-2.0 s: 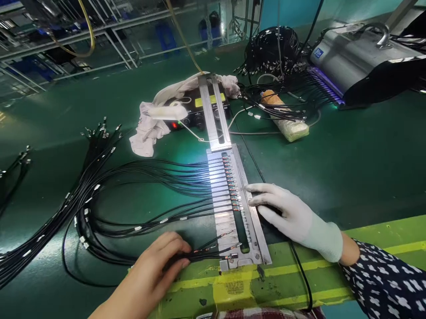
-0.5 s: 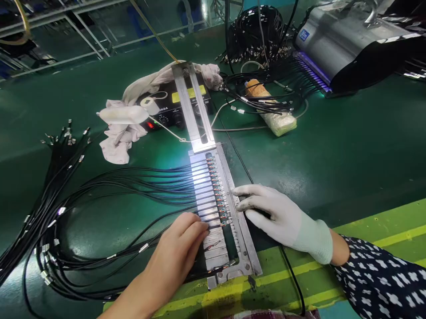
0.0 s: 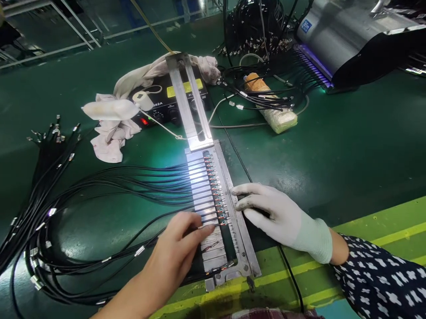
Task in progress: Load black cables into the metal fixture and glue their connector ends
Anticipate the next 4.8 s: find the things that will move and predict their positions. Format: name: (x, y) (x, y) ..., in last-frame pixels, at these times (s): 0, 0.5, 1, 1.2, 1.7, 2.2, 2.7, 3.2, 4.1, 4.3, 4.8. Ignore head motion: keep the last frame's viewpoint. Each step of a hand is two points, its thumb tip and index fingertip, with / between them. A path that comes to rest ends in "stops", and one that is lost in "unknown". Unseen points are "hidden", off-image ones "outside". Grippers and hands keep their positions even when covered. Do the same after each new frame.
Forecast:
black cable with connector: hidden (184, 286) (161, 291) (164, 275) (190, 243) (194, 236) (196, 234) (192, 236) (190, 236) hidden hidden
black cable with connector: hidden hidden hidden hidden hidden hidden hidden hidden (175, 282) (189, 245) (196, 238)
left hand: (196, 237)/(215, 228) (176, 255)/(189, 236) (137, 307)/(147, 299) (149, 289)/(155, 274) (191, 253)/(201, 245) (187, 249)/(200, 237) (188, 251)/(203, 239) (189, 266)/(200, 246) (152, 299)/(166, 281) (168, 276)/(187, 257) (179, 261)/(203, 243)
right hand: (248, 208)/(239, 211) (248, 210)/(237, 211) (246, 211)/(238, 212) (246, 211)/(239, 212) (247, 209)/(238, 212) (247, 208)/(237, 210) (248, 207)/(238, 210) (250, 213)/(238, 216) stops

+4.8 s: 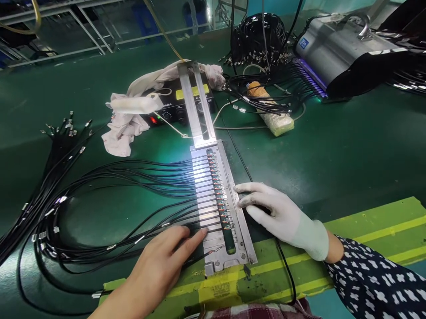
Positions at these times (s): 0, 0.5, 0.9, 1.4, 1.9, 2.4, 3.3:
black cable with connector: hidden hidden (175, 274) (211, 244) (202, 235) (203, 232) (194, 236)
left hand: (181, 246)/(204, 231) (182, 251)/(206, 232) (162, 279)/(166, 286) (193, 266)/(215, 244) (197, 255)/(214, 241) (195, 254)/(212, 239) (183, 275)/(194, 265)
right hand: (250, 206)/(240, 210) (249, 210)/(237, 211) (257, 230)/(237, 227) (253, 228)/(236, 219) (253, 227)/(238, 221) stops

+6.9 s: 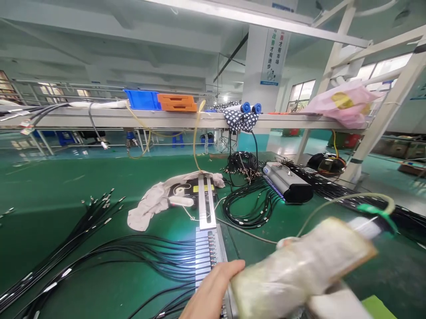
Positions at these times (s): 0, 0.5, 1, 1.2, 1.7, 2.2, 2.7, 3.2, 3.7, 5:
glue dispensing syringe: hidden (293, 255) (311, 213) (303, 217) (272, 219) (246, 221) (246, 232) stops

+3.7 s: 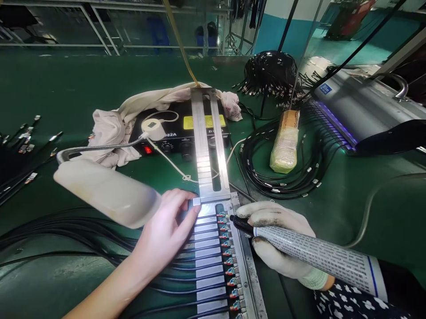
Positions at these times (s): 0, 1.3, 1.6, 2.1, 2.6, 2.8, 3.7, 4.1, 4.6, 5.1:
glue dispensing syringe: (319, 257) (320, 255) (334, 270) (327, 263) (331, 266) (330, 265) (339, 292) (337, 287) stops
right hand: (253, 234)/(251, 228) (253, 233)/(252, 225) (260, 246)/(257, 239) (256, 243)/(254, 234) (258, 245)/(256, 237) (257, 244)/(255, 235) (260, 265)/(257, 251) (261, 261)/(258, 248) (263, 262)/(259, 250) (263, 262)/(260, 247)

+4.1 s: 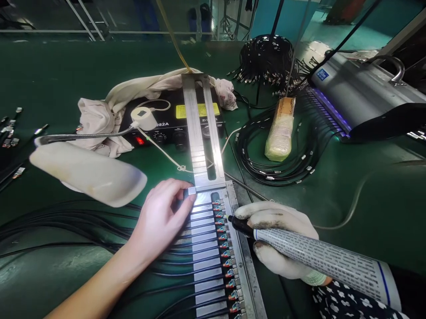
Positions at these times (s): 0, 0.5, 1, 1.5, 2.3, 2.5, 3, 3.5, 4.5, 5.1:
glue dispensing syringe: (323, 260) (324, 261) (324, 259) (331, 281) (336, 281) (332, 278) (342, 287) (341, 295) (337, 289) (348, 312)
right hand: (254, 242)/(250, 229) (255, 243)/(252, 232) (255, 242)/(252, 229) (256, 254)/(252, 242) (259, 259)/(255, 243) (255, 259)/(253, 240) (264, 264)/(259, 245) (262, 264)/(256, 250) (259, 268)/(256, 246) (267, 281)/(259, 263)

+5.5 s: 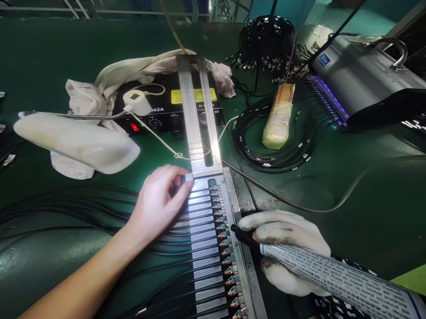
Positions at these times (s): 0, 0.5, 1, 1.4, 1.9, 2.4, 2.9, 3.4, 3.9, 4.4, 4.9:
glue dispensing syringe: (335, 278) (332, 273) (344, 290) (338, 289) (338, 290) (333, 286) (330, 281) (333, 287) (343, 306) (336, 296) (341, 301)
right hand: (263, 257)/(256, 243) (261, 255)/(255, 239) (271, 266)/(266, 249) (266, 264)/(259, 250) (270, 272)/(261, 254) (270, 267)/(260, 251) (265, 261)/(257, 246) (269, 265)/(260, 254) (280, 289)/(275, 268) (270, 281)/(262, 258) (275, 283)/(265, 263)

